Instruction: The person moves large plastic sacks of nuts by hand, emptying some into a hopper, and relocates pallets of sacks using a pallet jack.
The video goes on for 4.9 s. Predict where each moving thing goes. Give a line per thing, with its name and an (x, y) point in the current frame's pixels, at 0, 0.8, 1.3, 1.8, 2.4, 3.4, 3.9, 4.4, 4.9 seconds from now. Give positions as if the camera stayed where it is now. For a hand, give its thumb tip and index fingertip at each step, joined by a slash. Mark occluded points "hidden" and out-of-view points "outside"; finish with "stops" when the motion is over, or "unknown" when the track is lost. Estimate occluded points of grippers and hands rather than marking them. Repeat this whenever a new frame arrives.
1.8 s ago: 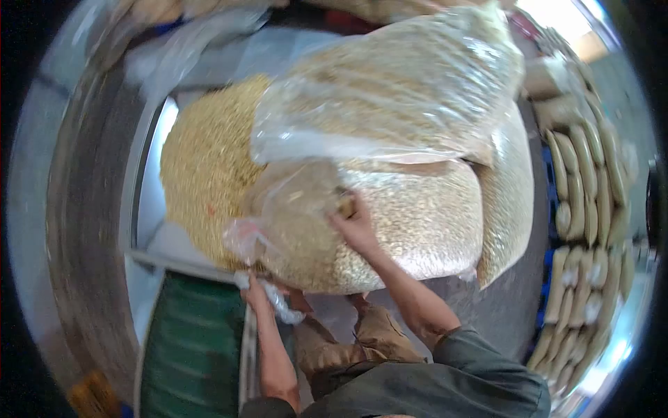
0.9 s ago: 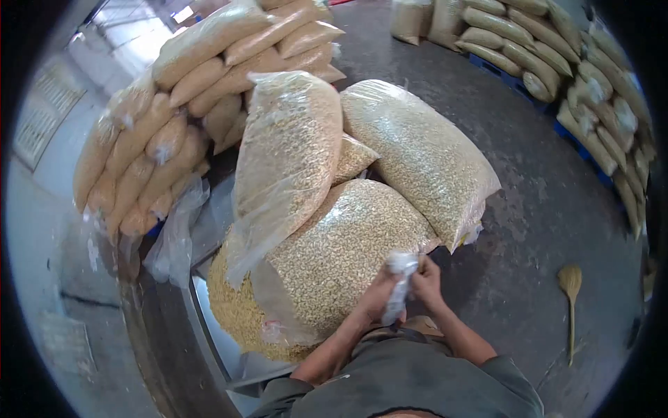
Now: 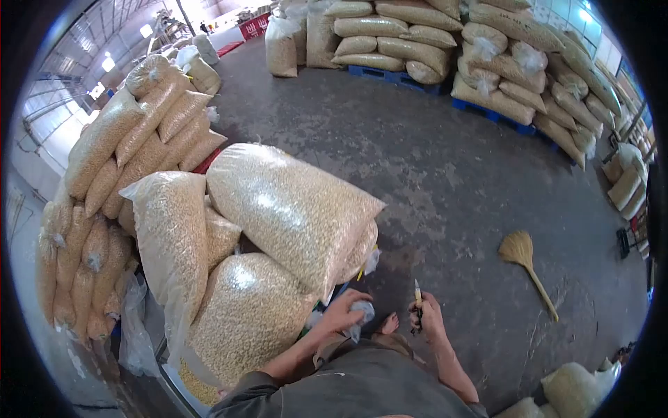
crumpled clear plastic scrap: (359, 317) (378, 182) (328, 201) (329, 200) (262, 101) (260, 60) (235, 53) (232, 37) (226, 35)
small knife: (417, 300) hidden hidden hidden (304, 96) hidden hidden hidden hidden
left hand: (360, 310)/(368, 298) (373, 170)/(376, 170) (319, 195)/(322, 193) (312, 195)/(319, 194) (257, 97)/(253, 105) (263, 57)/(263, 61) (234, 52)/(234, 55) (232, 39)/(233, 40) (224, 34)/(226, 36)
right hand: (419, 303)/(415, 295) (408, 151)/(405, 158) (470, 195)/(473, 196) (426, 100)/(429, 106) (336, 63)/(338, 67) (283, 41)/(285, 43) (282, 54)/(284, 56) (233, 34)/(231, 33) (228, 35)/(227, 35)

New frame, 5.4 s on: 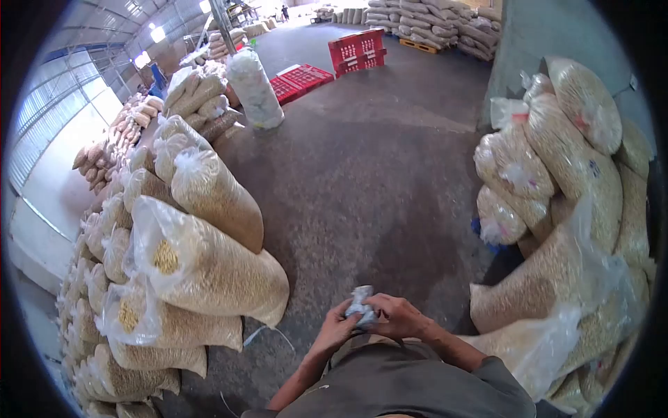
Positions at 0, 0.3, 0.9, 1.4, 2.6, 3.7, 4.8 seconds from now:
crumpled clear plastic scrap: (360, 307) (308, 207) (298, 112) (279, 79) (233, 60) hidden hidden
left hand: (361, 312)/(364, 300) (314, 213)/(312, 204) (296, 112)/(302, 114) (278, 82)/(280, 84) (238, 88)/(239, 91) (249, 84)/(249, 88) (293, 76)/(296, 83)
right hand: (369, 328)/(365, 302) (316, 215)/(302, 193) (299, 115)/(297, 109) (282, 76)/(278, 73) (235, 59)/(232, 61) (230, 69)/(231, 69) (271, 96)/(271, 98)

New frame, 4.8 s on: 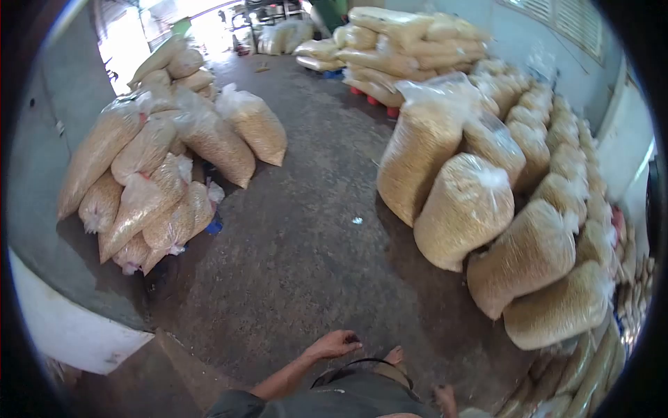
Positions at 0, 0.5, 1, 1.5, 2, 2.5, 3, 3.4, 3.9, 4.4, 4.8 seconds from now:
left hand: (361, 345)/(357, 340) (307, 268)/(305, 274) (273, 263)/(277, 269) (271, 153)/(271, 160) (282, 131)/(283, 135) (282, 106)/(282, 109) (295, 83)/(295, 85) (297, 74)/(297, 76) (299, 59)/(299, 61) (320, 49)/(319, 50) (329, 46)/(329, 48)
right hand: (433, 387)/(434, 388) (419, 274)/(421, 277) (369, 194)/(372, 195) (347, 160)/(350, 164) (341, 108)/(344, 111) (332, 83)/(334, 85) (337, 81)/(338, 83) (330, 57)/(331, 59) (328, 52)/(329, 54) (340, 42)/(341, 43) (350, 38)/(352, 38)

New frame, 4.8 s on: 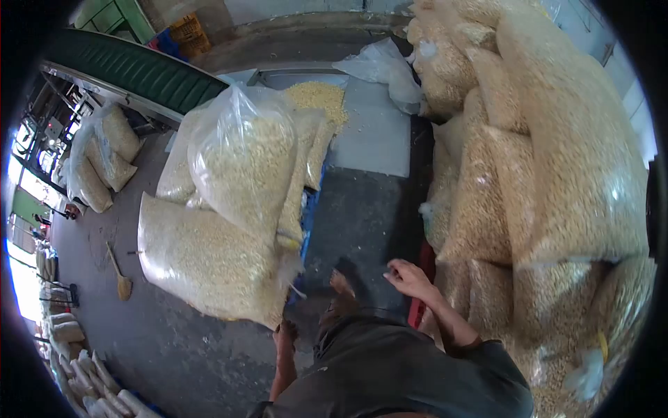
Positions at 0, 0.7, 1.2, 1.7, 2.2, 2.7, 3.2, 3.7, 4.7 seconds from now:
large clear plastic sack of nuts: (245, 159) (248, 110) (256, 100) (249, 99) (248, 94) (243, 110) (238, 118) (232, 135) (235, 121)
left hand: (282, 319)/(289, 321) (257, 140)/(226, 151) (249, 114)/(228, 121) (236, 116)/(226, 133) (236, 109)/(225, 124) (234, 132)/(238, 151) (237, 114)/(229, 135) (220, 94)/(214, 111) (244, 58)/(253, 64)
right hand: (388, 274)/(392, 265) (370, 129)/(372, 127) (346, 88)/(347, 89) (351, 59)/(355, 61) (343, 62)/(347, 65) (318, 63)/(319, 66) (269, 88)/(268, 93) (244, 111)/(248, 107) (242, 84)/(245, 86)

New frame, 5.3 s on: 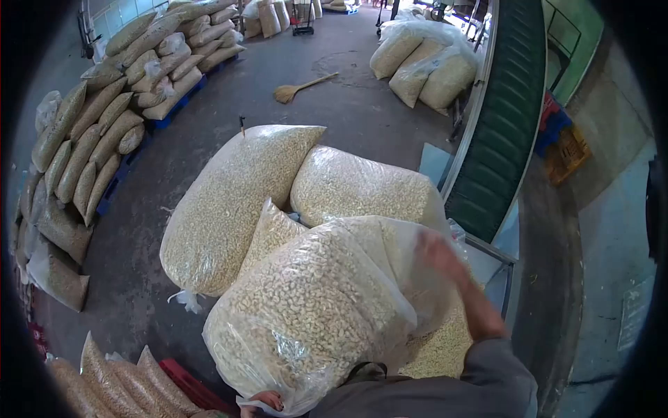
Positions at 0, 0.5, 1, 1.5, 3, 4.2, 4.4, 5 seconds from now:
large clear plastic sack of nuts: (324, 308) (321, 303) (319, 299) (315, 299) (307, 295) (391, 325) (416, 321) (450, 318)

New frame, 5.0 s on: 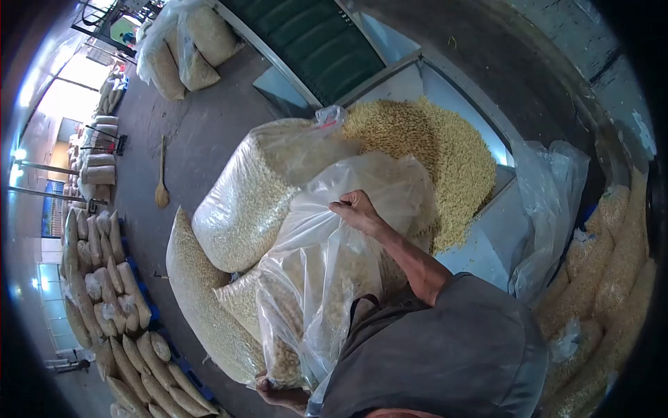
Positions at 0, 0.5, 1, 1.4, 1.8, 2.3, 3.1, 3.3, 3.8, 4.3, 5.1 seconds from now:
large clear plastic sack of nuts: (334, 261) (344, 243) (350, 247) (330, 246) (347, 245) (377, 258) (385, 259) (384, 253) (426, 222) (543, 188) (481, 252)
left hand: (261, 384)/(268, 376) (257, 336)/(260, 327) (280, 330)/(260, 334) (323, 319)/(312, 309) (323, 319)/(324, 317) (383, 306)/(376, 308) (322, 320)/(296, 334) (322, 318)/(319, 319) (369, 277)/(371, 266) (432, 285)/(424, 234) (436, 342)/(414, 333)
right hand: (334, 206)/(352, 214) (342, 154)/(353, 166) (359, 203)/(368, 208) (359, 233)/(367, 225) (355, 253)/(358, 234) (381, 317)/(378, 289) (412, 317)/(418, 316) (415, 312)/(427, 312) (484, 219)/(475, 206) (602, 105)/(580, 92) (495, 363)/(492, 351)

